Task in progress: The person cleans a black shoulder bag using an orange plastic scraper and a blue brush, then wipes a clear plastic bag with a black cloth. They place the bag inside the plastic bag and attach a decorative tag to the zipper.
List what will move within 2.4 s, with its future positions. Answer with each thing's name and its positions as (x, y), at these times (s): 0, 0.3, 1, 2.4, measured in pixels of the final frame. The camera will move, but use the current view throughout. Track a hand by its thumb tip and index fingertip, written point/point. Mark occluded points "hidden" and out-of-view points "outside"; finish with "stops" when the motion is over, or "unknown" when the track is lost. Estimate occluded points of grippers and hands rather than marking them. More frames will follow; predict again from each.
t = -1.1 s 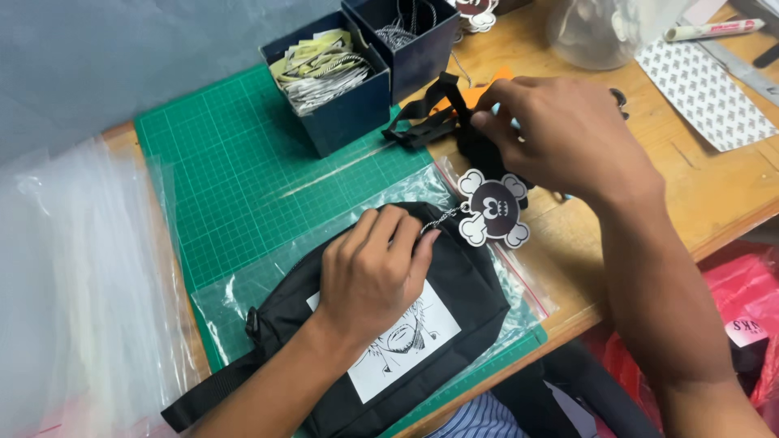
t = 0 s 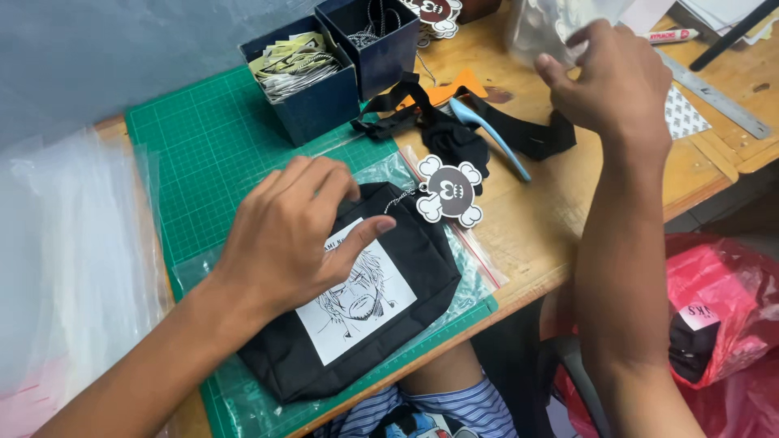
skull and crossbones tag: (449, 191) (452, 190) (369, 222) hidden
small dark lighter: hidden (569, 94) (479, 113) hidden
left hand: (393, 223)/(348, 202) (454, 229)/(411, 190) (357, 131)/(381, 213) (417, 178)/(409, 186)
right hand: (541, 59)/(572, 47) (555, 104)/(570, 114) (479, 91)/(463, 98) (420, 142)/(421, 128)

